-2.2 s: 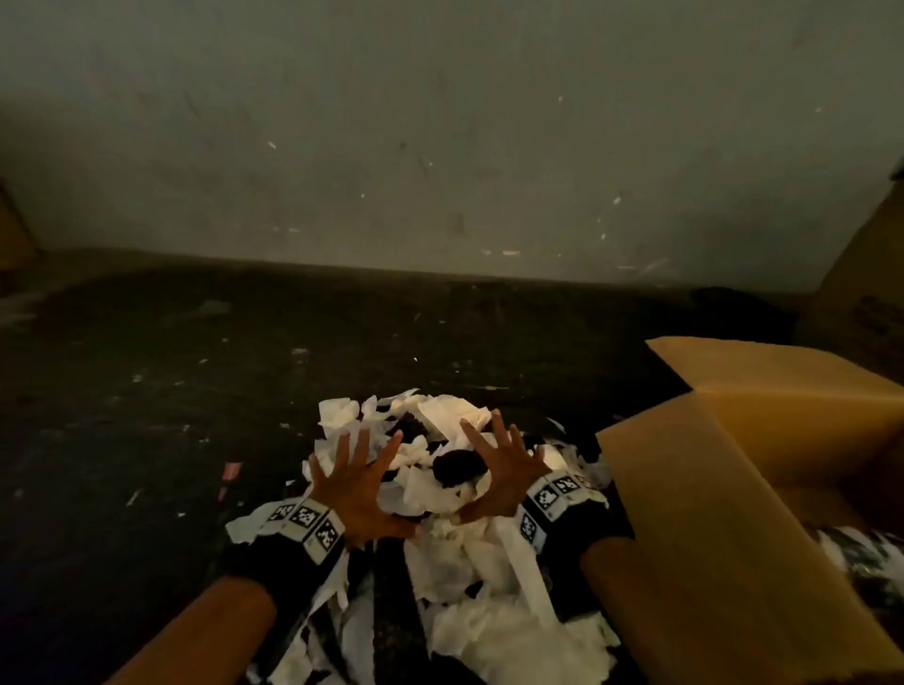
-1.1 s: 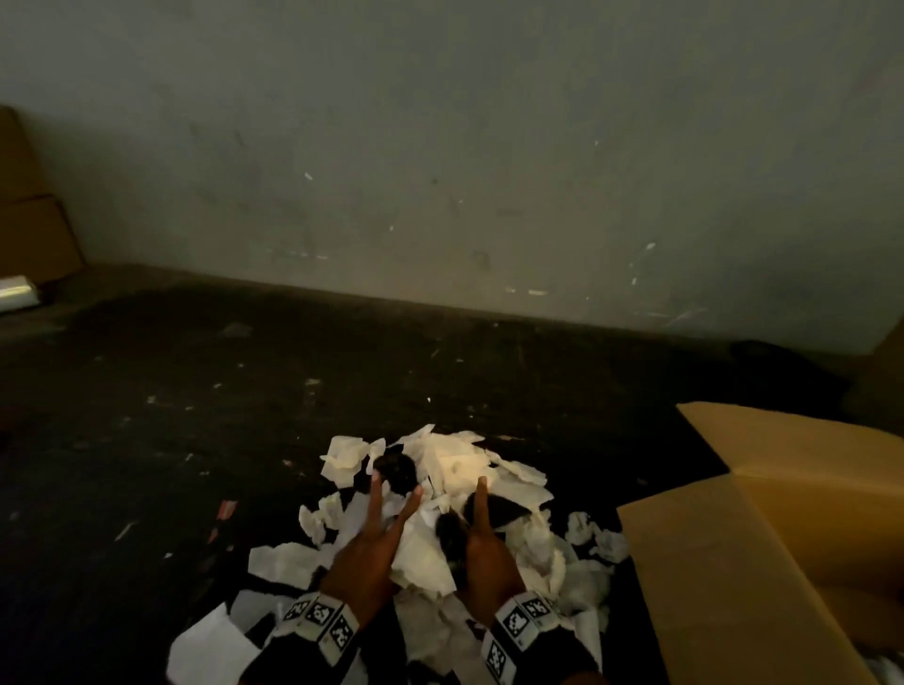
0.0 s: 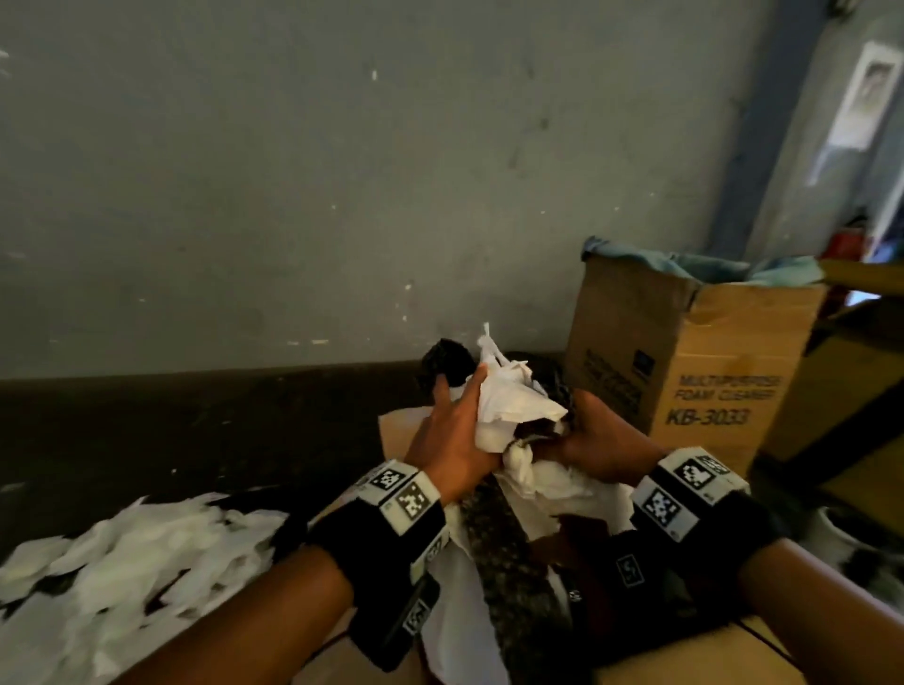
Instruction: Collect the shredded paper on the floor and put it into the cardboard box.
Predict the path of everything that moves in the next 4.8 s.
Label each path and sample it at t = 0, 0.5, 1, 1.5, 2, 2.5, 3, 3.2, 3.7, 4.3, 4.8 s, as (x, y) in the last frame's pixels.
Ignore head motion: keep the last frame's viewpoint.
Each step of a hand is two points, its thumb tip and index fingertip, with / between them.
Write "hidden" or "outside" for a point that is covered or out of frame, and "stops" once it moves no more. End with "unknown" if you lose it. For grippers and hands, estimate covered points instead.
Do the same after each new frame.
shredded white paper: (508, 410) outside outside outside outside outside outside outside (93, 519) (509, 489) (479, 608)
left hand: (514, 450)/(484, 357) (520, 552)/(493, 446) (316, 546)/(310, 449) outside outside/(27, 655) outside/(89, 635) outside/(63, 623) outside/(43, 621) (122, 534)/(83, 432) (510, 527)/(504, 429) (424, 559)/(421, 459)
right hand: (520, 451)/(513, 411) (575, 542)/(561, 496) (366, 513)/(344, 439) outside/(112, 556) (151, 632)/(206, 533) outside/(179, 597) outside/(100, 610) outside/(99, 604) (86, 559)/(88, 437) (523, 525)/(503, 462) (430, 519)/(414, 450)

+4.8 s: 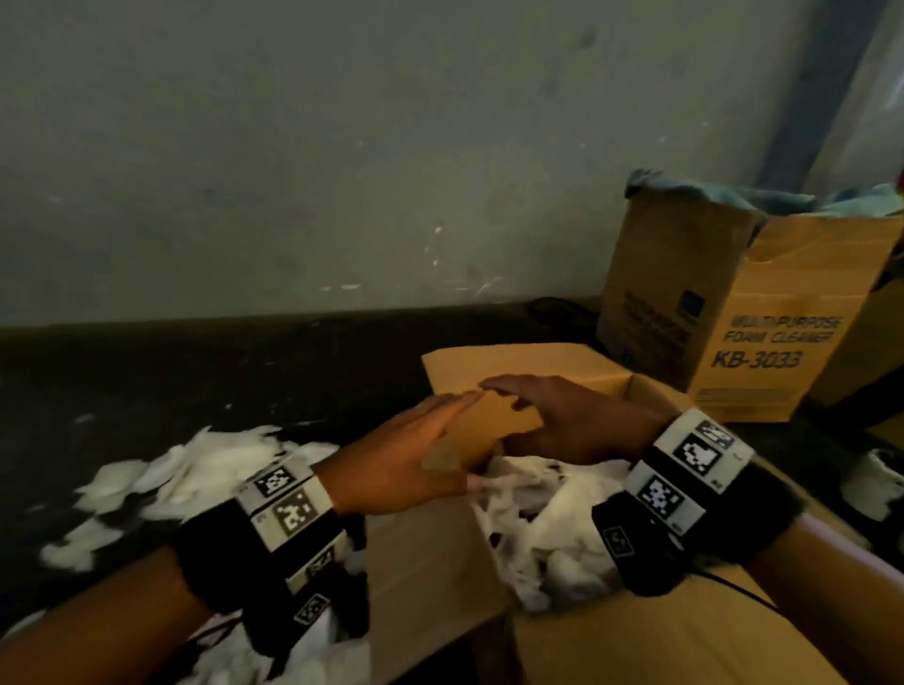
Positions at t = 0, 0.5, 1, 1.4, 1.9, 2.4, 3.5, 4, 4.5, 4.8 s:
shredded white paper: (551, 523) (551, 523) outside outside (156, 648) (164, 645) (199, 684) (216, 586) (487, 401) (594, 410)
left hand: (499, 478)/(485, 389) outside/(55, 660) outside/(87, 664) outside outside/(74, 614) outside/(93, 608) outside/(145, 603) (108, 622)/(114, 514) (469, 415)/(477, 343) (614, 442)/(612, 344)
right hand: (498, 443)/(476, 380) outside/(177, 580) outside/(214, 607) outside/(276, 572) (215, 641)/(268, 515) outside/(222, 547) outside/(173, 577) (138, 610)/(143, 492) (456, 417)/(480, 305) (611, 438)/(614, 359)

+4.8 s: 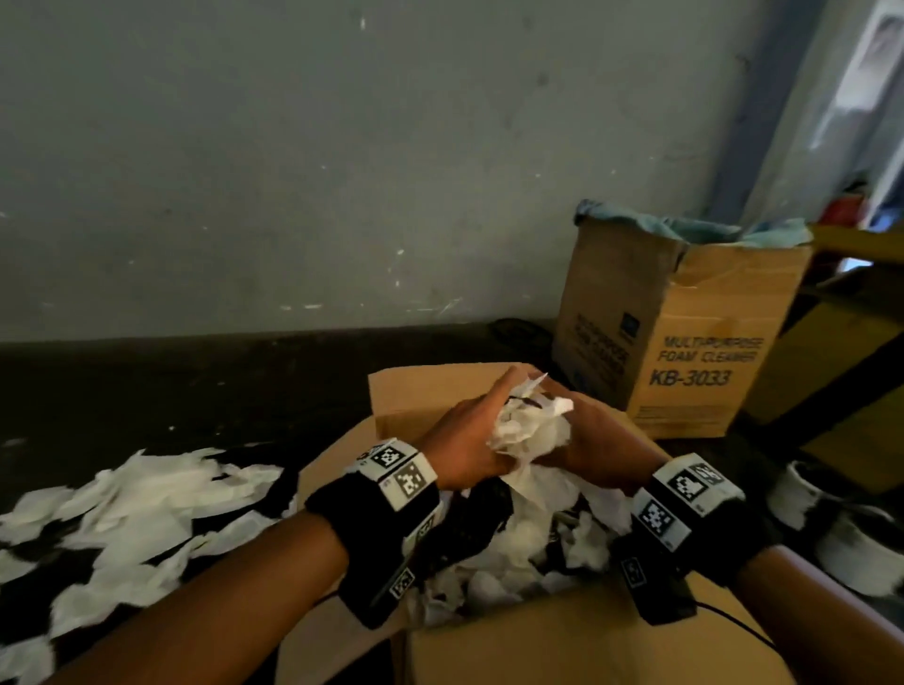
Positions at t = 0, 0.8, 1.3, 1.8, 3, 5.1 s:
shredded white paper: (530, 427) (138, 514) (138, 514) outside (78, 606) (58, 544)
left hand: (525, 455)/(523, 362) (228, 538)/(213, 464) outside/(42, 671) outside/(57, 645) (39, 652)/(21, 552) (48, 560)/(11, 452)
right hand: (525, 451)/(534, 376) (235, 550)/(213, 465) outside/(170, 672) outside/(145, 637) (81, 612)/(89, 539) (50, 557)/(62, 469)

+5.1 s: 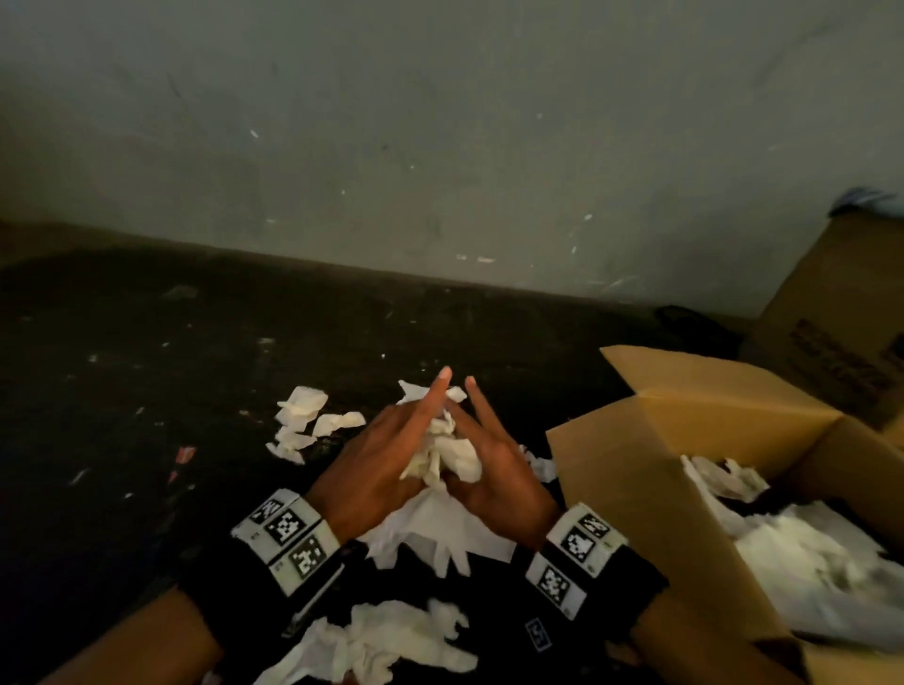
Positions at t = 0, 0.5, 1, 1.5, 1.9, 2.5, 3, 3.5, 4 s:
shredded white paper: (441, 459) (863, 413) (869, 554) (869, 554) (388, 637) (381, 536) (381, 536) (374, 546) (384, 561)
left hand: (444, 473)/(447, 376) (825, 433)/(881, 327) (876, 508)/(847, 416) (506, 508)/(491, 435) (344, 655)/(345, 552) (343, 493)/(335, 433) (346, 427)/(329, 397) (352, 477)/(357, 454) (366, 513)/(349, 471)
right hand: (431, 468)/(434, 393) (823, 418)/(834, 358) (871, 493)/(879, 405) (535, 504)/(515, 404) (401, 671)/(409, 552) (450, 459)/(471, 433) (473, 451)/(502, 443) (414, 483)/(421, 472) (409, 509)/(437, 489)

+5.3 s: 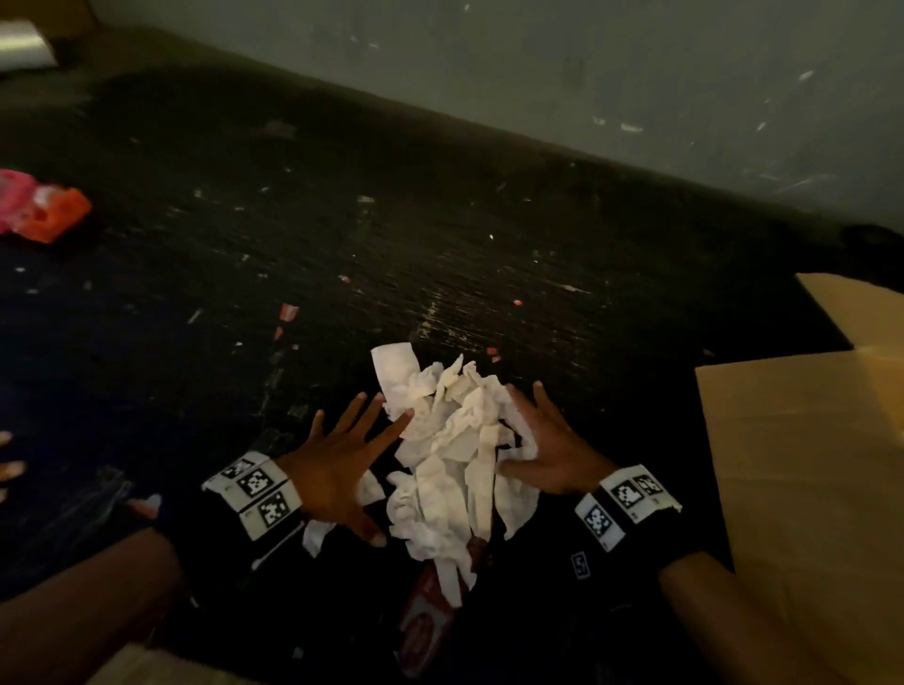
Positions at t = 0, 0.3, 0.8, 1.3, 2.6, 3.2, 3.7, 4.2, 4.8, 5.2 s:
shredded white paper: (449, 459) (440, 451) (438, 452) (437, 447) outside outside stops
left hand: (387, 545)/(412, 411) (342, 536)/(387, 409) (401, 510)/(442, 398) (420, 492)/(442, 397) outside outside (521, 425)/(493, 355) (424, 441)/(421, 400) (525, 424)/(551, 399) outside
right hand: (489, 473)/(507, 384) (448, 538)/(457, 408) (434, 525)/(451, 403) (432, 481)/(451, 394) outside outside (617, 459)/(600, 369) (447, 549)/(482, 476) (582, 483)/(561, 432) outside

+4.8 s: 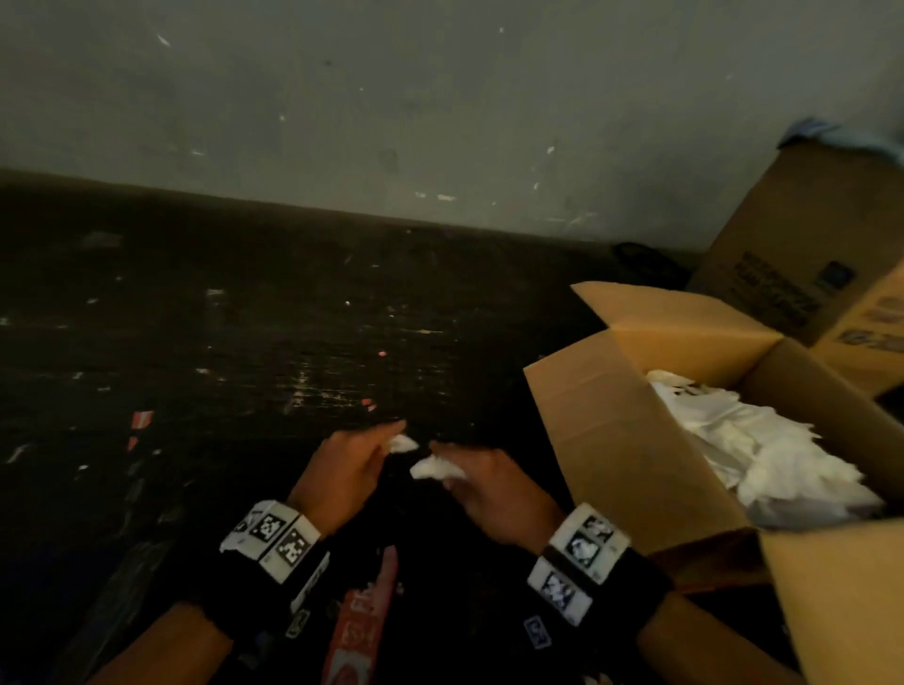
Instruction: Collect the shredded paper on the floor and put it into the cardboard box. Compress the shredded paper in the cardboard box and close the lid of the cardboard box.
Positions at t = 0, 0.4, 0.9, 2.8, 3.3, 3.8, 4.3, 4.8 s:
shredded white paper: (756, 452) (756, 452) (769, 452) (602, 462) (600, 465) (598, 467) (638, 458) (597, 461)
left hand: (393, 445)/(410, 419) (715, 369)/(728, 347) (788, 513)/(766, 426) (620, 488)/(580, 423) unknown
right hand: (447, 477)/(424, 443) (731, 385)/(702, 344) (885, 505)/(814, 420) (640, 458)/(620, 403) unknown

